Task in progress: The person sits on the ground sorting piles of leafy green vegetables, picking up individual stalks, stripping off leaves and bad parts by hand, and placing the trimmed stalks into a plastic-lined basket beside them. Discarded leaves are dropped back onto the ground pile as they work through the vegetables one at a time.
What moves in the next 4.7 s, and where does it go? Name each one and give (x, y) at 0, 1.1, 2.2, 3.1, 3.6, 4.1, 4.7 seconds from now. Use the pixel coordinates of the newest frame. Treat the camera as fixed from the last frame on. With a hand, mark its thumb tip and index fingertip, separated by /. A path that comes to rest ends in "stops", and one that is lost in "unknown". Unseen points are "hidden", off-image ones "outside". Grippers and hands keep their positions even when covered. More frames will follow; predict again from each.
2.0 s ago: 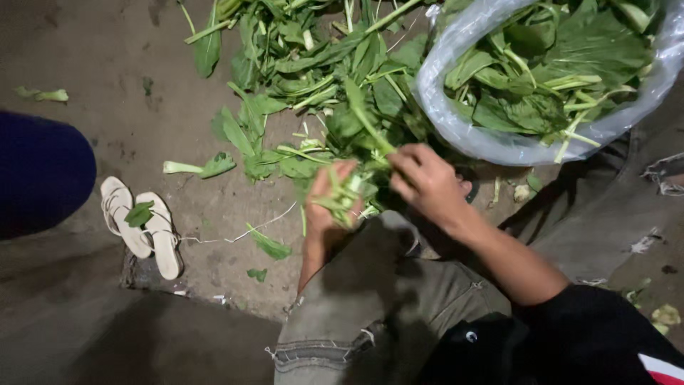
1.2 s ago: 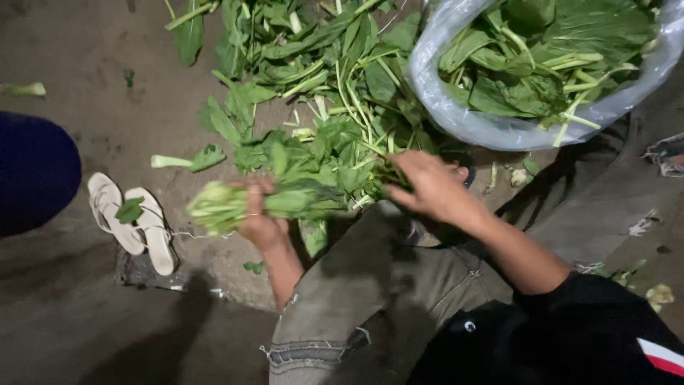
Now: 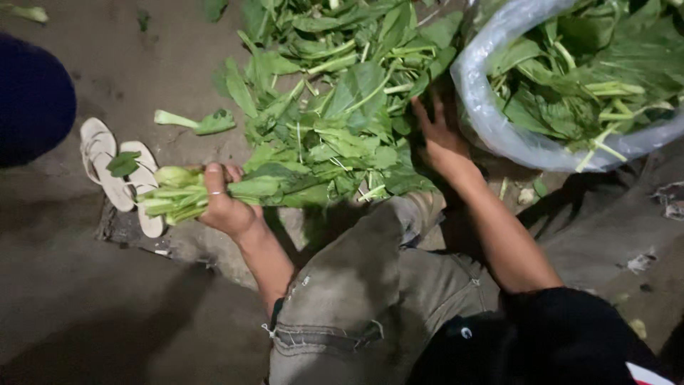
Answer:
bunch of leafy green stalks: (235, 190) (239, 196) (252, 206) (261, 205) (265, 205) (282, 190) (267, 200)
pile of loose green leaves: (337, 128) (335, 125) (332, 124) (357, 135) (352, 127) stops
left hand: (213, 169)/(200, 170) (216, 174)/(195, 172) (232, 183)/(207, 173) (247, 178)/(225, 167) (254, 178)/(231, 167) (291, 177)/(271, 138) (201, 179)/(220, 160)
right hand: (426, 143)/(419, 97) (389, 109)/(425, 68) (376, 67)/(391, 27) (420, 161)/(425, 150) (404, 80)/(415, 73) (336, 170)/(323, 144) (397, 128)/(429, 108)

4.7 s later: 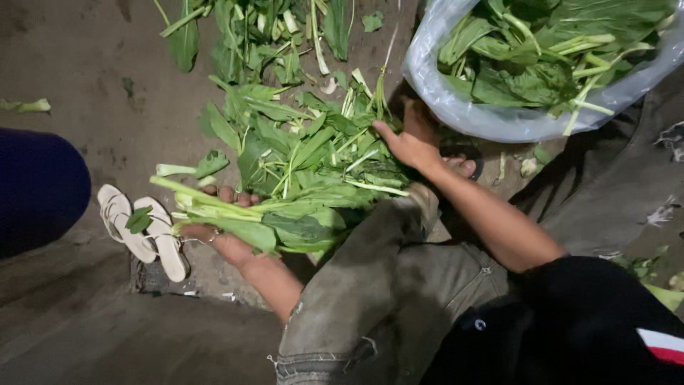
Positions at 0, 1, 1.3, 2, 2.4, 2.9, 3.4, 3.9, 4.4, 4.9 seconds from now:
bunch of leafy green stalks: (262, 222) (219, 229) (177, 234) (232, 222) (241, 215) (230, 224) (237, 220) (262, 211) (259, 208) (243, 213)
pile of loose green leaves: (315, 144) (315, 144) (315, 144) (305, 146) (302, 141) (310, 134) (296, 132) stops
left hand: (195, 217)/(211, 194) (161, 255)/(129, 241) (139, 256)/(112, 233) (197, 214)/(174, 208) (210, 203)/(177, 196) (195, 213)/(172, 208) (211, 205)/(175, 197) (238, 195)/(233, 176) (272, 224)/(227, 176) (208, 214)/(196, 195)
right hand: (378, 124)/(406, 97) (367, 152)/(363, 137) (380, 191)/(362, 139) (382, 128)/(408, 89) (364, 167)/(337, 146) (355, 121)/(349, 122) (366, 105)/(367, 94) (341, 84)/(345, 73) (283, 225)/(267, 197) (334, 183)/(323, 152)

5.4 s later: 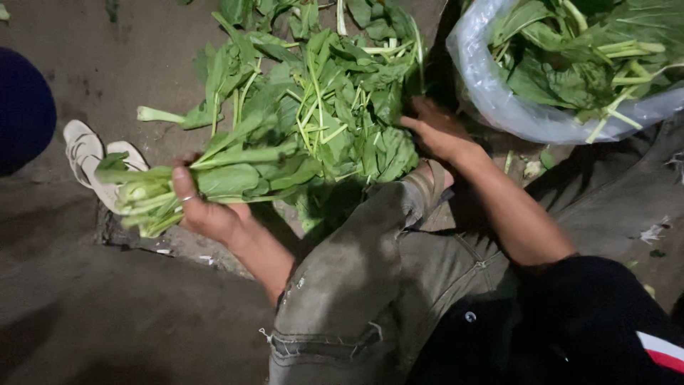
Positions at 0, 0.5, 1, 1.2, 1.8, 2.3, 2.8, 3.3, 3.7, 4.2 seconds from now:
bunch of leafy green stalks: (219, 180) (214, 193) (223, 184) (229, 184) (235, 184) (273, 168) (311, 147) (540, 66) (545, 45) (546, 52)
clear plastic bag of greens: (572, 56) (572, 56) (572, 56) (572, 56) (572, 56) (572, 56) (572, 56) (572, 56) (572, 56) (591, 19)
left hand: (179, 170)/(167, 161) (173, 182)/(153, 181) (185, 169)/(187, 170) (191, 169)/(176, 166) (203, 164)/(185, 160) (291, 163)/(259, 124) (343, 154)/(330, 124) outside outside (445, 98)/(444, 85)
right hand: (420, 137)/(395, 123) (356, 146)/(337, 110) (347, 101)/(344, 72) (391, 48)/(395, 32) (375, 109)/(367, 91) (328, 139)/(327, 123) (364, 164)/(356, 126) (451, 178)/(451, 150) (468, 177)/(470, 152) (587, 138)/(582, 128)

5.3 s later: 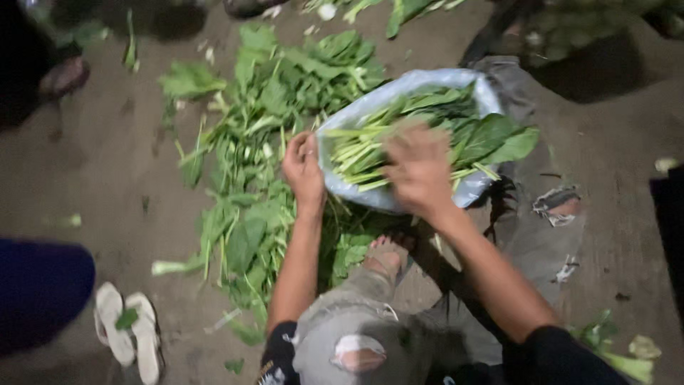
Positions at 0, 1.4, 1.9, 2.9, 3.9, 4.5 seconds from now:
clear plastic bag of greens: (411, 141) (402, 144) (414, 153) (426, 145) (442, 136) (378, 154)
right hand: (391, 172)/(394, 139) (515, 171)/(507, 161) (505, 140)/(499, 137) (539, 126)/(540, 118) (521, 83)/(519, 98) (437, 218)/(441, 203)

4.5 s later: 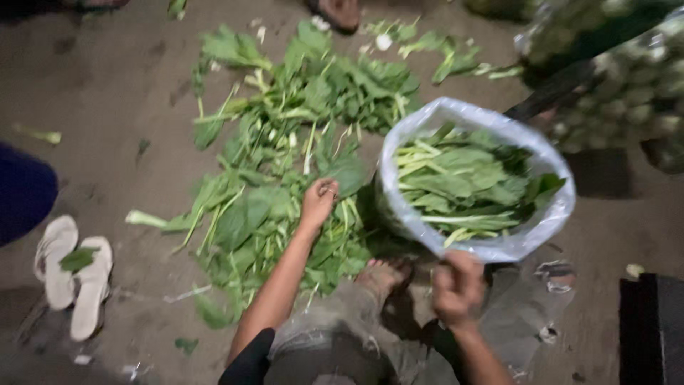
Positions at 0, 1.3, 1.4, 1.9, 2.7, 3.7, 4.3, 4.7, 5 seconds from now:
small bunch of leafy green stalks: hidden hidden hidden hidden (312, 215) (335, 239) (357, 229) (353, 230) (358, 222)
pile of loose green leaves: (283, 230) (280, 224) (288, 220) (271, 228) (271, 228) (271, 228) (275, 232) (288, 222) (284, 216)
left hand: (338, 178)/(337, 175) (315, 206)/(304, 190) (291, 199)/(287, 192) (257, 231)/(248, 221) (298, 294)/(287, 281) (296, 244)/(297, 232) (235, 216)/(197, 208) (260, 210)/(255, 196) (241, 206)/(213, 194)
right hand: (443, 263)/(452, 250) (332, 274)/(328, 264) (334, 270)/(330, 262) (337, 244)/(338, 238) (329, 211)/(333, 205) (330, 241)/(327, 224) (347, 222)/(357, 218) (340, 231)/(351, 207) (343, 230)/(361, 194)

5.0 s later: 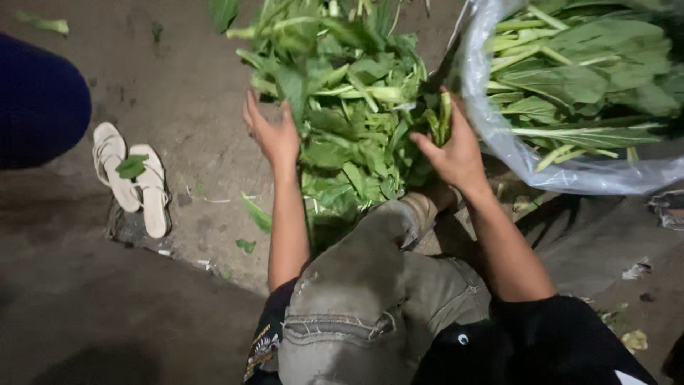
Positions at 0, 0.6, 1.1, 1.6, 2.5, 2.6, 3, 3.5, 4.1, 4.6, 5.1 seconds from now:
small bunch of leafy green stalks: (436, 126) (434, 136) (435, 139) (436, 144) (450, 139) (457, 135) (450, 138) (444, 142) (604, 123) (560, 69) (560, 69)
pile of loose green leaves: (347, 123) (344, 120) (344, 120) (344, 120) (357, 137) (365, 140) stops
left hand: (290, 105)/(258, 91) (370, 102)/(375, 85) (412, 165)/(413, 137) (323, 93)/(303, 85) (287, 97)/(271, 73) (276, 105)/(254, 87) (320, 124)/(316, 107) (334, 94)/(330, 84) (369, 154)/(375, 145) (362, 186)/(351, 151) (373, 199)/(343, 151)
right hand: (415, 136)/(443, 89) (416, 140)/(429, 115) (412, 152)/(424, 115) (432, 140)/(430, 129) (431, 142)/(441, 115) (434, 149)/(446, 115) (437, 139)/(436, 121) (417, 145)/(429, 126) outside (667, 130)/outside (407, 200)/(409, 156)

